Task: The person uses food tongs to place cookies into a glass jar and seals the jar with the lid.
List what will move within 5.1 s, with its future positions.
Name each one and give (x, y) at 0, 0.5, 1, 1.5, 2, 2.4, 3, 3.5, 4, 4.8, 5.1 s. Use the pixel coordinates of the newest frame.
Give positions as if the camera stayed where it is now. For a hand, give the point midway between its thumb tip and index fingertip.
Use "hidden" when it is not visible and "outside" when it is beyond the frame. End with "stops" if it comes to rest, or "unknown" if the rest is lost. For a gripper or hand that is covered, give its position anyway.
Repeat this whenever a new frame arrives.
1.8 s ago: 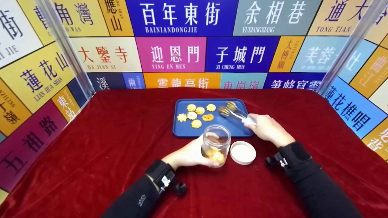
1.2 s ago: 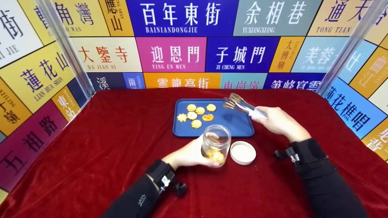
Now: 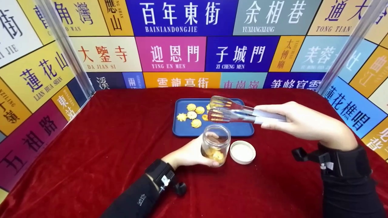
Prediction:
metal tongs with pale handles: (246, 114) (245, 124) (244, 124) (245, 118) (253, 111) (250, 108) (244, 111) (247, 115) (250, 118) (246, 118) (244, 118)
round golden butter cookie: (218, 113) (218, 129) (212, 150) (212, 150) (212, 150) hidden hidden hidden hidden hidden hidden
golden swirl butter cookie: (230, 105) (230, 105) (230, 105) (230, 105) (230, 105) (230, 105) (230, 105) (231, 109) (231, 115) stops
right hand: (261, 116) (259, 127) (259, 129) (258, 123) (266, 114) (262, 113) (253, 116) (257, 118) (262, 121) (259, 125) (258, 122)

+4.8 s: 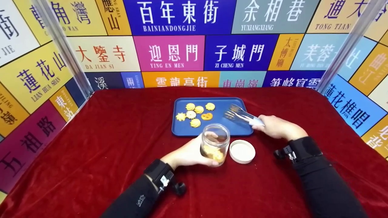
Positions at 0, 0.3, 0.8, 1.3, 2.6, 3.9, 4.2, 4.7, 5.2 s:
metal tongs with pale handles: (245, 117) (244, 117) (249, 108) (253, 102) (246, 123) (244, 114) (241, 105) (229, 111) (224, 119)
golden swirl butter cookie: (231, 114) (229, 113) (231, 105) (233, 98) (218, 126) hidden hidden hidden hidden
right hand: (259, 124) (257, 121) (262, 115) (267, 109) (261, 127) (260, 120) (255, 112) (242, 116) (237, 122)

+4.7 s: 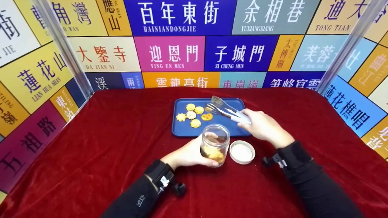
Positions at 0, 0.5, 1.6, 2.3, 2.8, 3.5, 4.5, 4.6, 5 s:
metal tongs with pale handles: (229, 111) (224, 120) (235, 120) (238, 114) (228, 122) (238, 118) (237, 119) (237, 119) (241, 116)
pretzel-shaped cookie: (207, 117) (207, 116) (220, 119) (210, 124) (210, 124) (222, 121) (218, 117) (218, 117) (219, 114)
right hand: (242, 117) (237, 122) (249, 123) (251, 119) (241, 125) (250, 120) (251, 121) (251, 121) (253, 118)

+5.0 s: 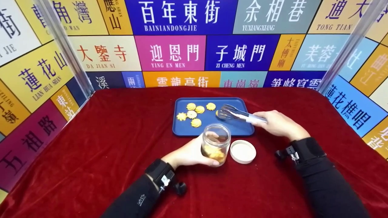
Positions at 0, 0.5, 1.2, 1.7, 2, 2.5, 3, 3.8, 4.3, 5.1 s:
metal tongs with pale handles: (241, 116) (247, 107) (253, 103) (253, 120) (253, 123) (253, 122) (251, 116) (221, 117) (214, 124) (213, 124)
pretzel-shaped cookie: (219, 113) (222, 103) (217, 96) (215, 123) (214, 127) (215, 126) (214, 149) hidden hidden hidden
right hand: (254, 118) (261, 110) (268, 108) (269, 122) (268, 124) (268, 123) (266, 119) (234, 120) (231, 125) (231, 126)

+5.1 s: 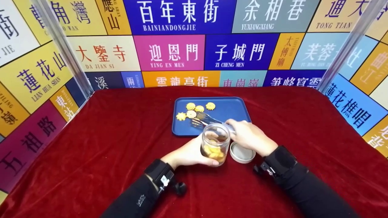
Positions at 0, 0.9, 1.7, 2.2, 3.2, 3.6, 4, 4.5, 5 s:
metal tongs with pale handles: (213, 124) (238, 118) (235, 118) (238, 114) (247, 102) (246, 120) (245, 124) (244, 122) (244, 119)
golden swirl butter cookie: (196, 122) (222, 116) (220, 116) (221, 113) (222, 102) (218, 124) (218, 129) (217, 127) (214, 144)
right hand: (230, 125) (251, 120) (248, 120) (251, 116) (262, 107) (260, 122) (260, 124) (259, 123) (258, 121)

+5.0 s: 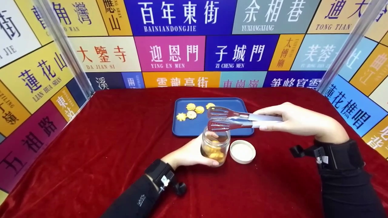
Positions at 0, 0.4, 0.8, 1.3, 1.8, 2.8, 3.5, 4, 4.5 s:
metal tongs with pale handles: (244, 120) (247, 107) (238, 110) (228, 110) (229, 111) (235, 113) (243, 108) (247, 101) (245, 98)
scalloped golden butter cookie: (210, 107) (210, 107) (210, 107) (210, 107) (212, 106) (221, 110) (228, 104) (229, 96) (220, 93)
right hand: (258, 122) (262, 110) (250, 113) (241, 112) (240, 113) (247, 118) (253, 111) (258, 103) (260, 100)

